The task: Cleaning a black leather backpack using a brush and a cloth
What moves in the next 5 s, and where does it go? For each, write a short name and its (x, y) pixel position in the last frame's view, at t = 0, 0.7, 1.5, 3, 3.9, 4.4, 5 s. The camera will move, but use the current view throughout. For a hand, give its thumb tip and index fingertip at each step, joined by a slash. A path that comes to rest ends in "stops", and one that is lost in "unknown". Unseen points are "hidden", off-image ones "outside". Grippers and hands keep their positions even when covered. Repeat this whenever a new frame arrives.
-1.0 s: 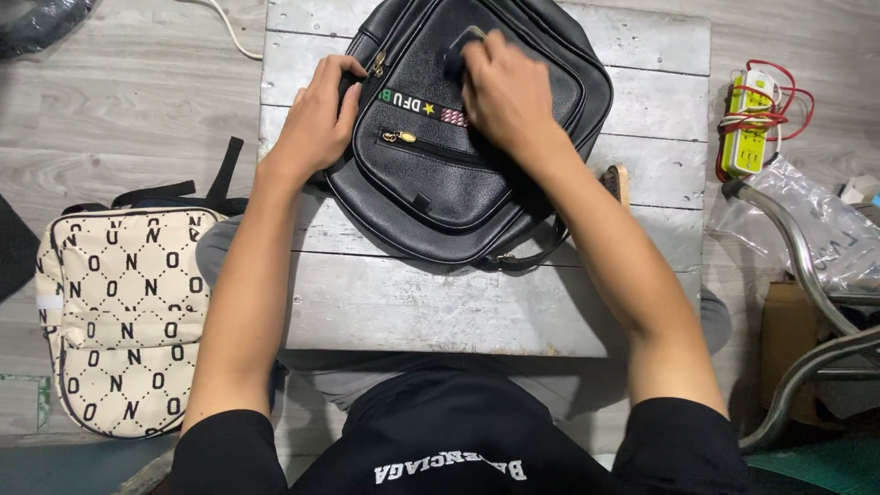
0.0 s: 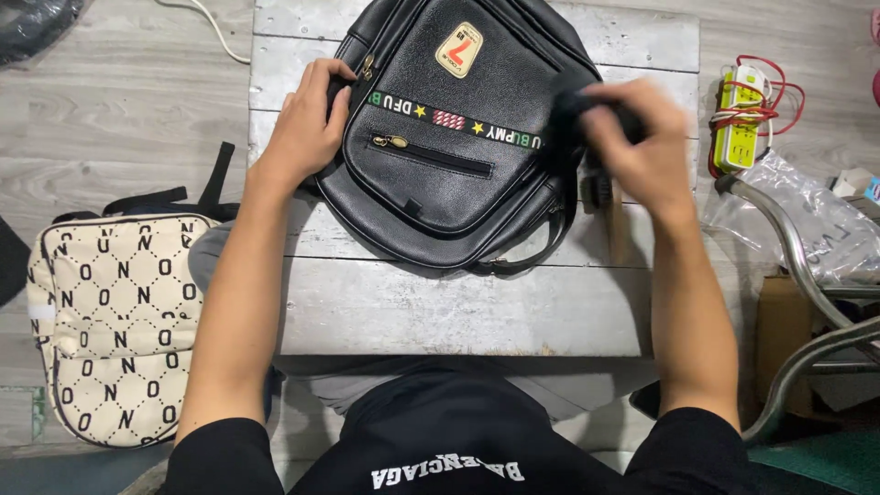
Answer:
black leather backpack: (454, 127) (455, 128) (453, 127) (432, 74) (383, 7) (376, 60) (416, 125)
dark cleaning cloth: (588, 117) (663, 122) stops
wooden-handled brush: (609, 209) (611, 206) (591, 114) (625, 98) (653, 84) (671, 84) (649, 92)
left hand: (343, 97)/(348, 75) (343, 97)/(346, 79) (343, 96)/(347, 79) (415, 218)/(445, 154) (324, 24)/outside (252, 80)/(213, 48) (310, 134)/(296, 127)
right hand: (592, 121)/(590, 100) (595, 180)/(641, 195) (607, 144)/(608, 122) (621, 117)/(627, 102) (642, 108)/(647, 92) (654, 107)/(657, 88) (615, 112)/(633, 98)

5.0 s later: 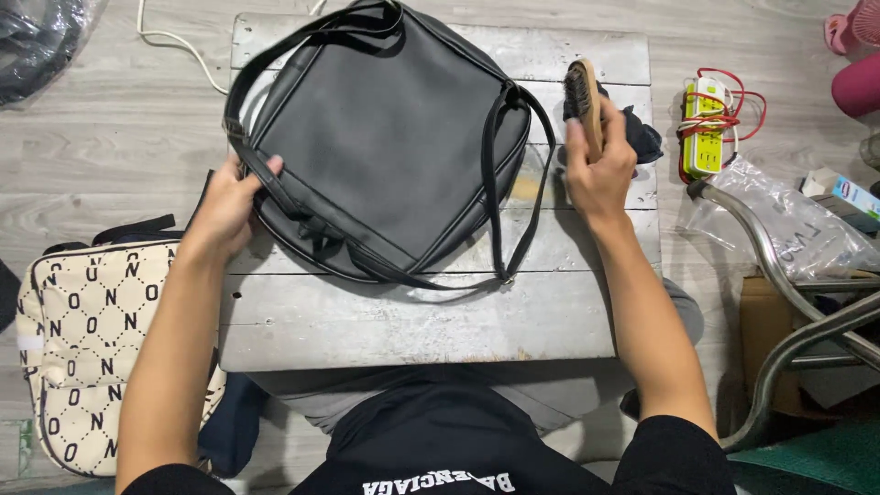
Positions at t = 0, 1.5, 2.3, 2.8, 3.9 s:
black leather backpack: (385, 144) (386, 124) (384, 120) (382, 128) (375, 167)
wooden-handled brush: (586, 102) (557, 138) (510, 169) (489, 235) (473, 270)
left hand: (281, 157)/(269, 152) (401, 283)/(401, 274) (362, 92)/(361, 38) (372, 78)/(349, 25) (461, 30)/(459, 17)
right hand: (568, 123)/(583, 109) (552, 160)/(570, 172) (499, 161)/(516, 157) (487, 190)/(507, 196) (469, 242)/(494, 235)

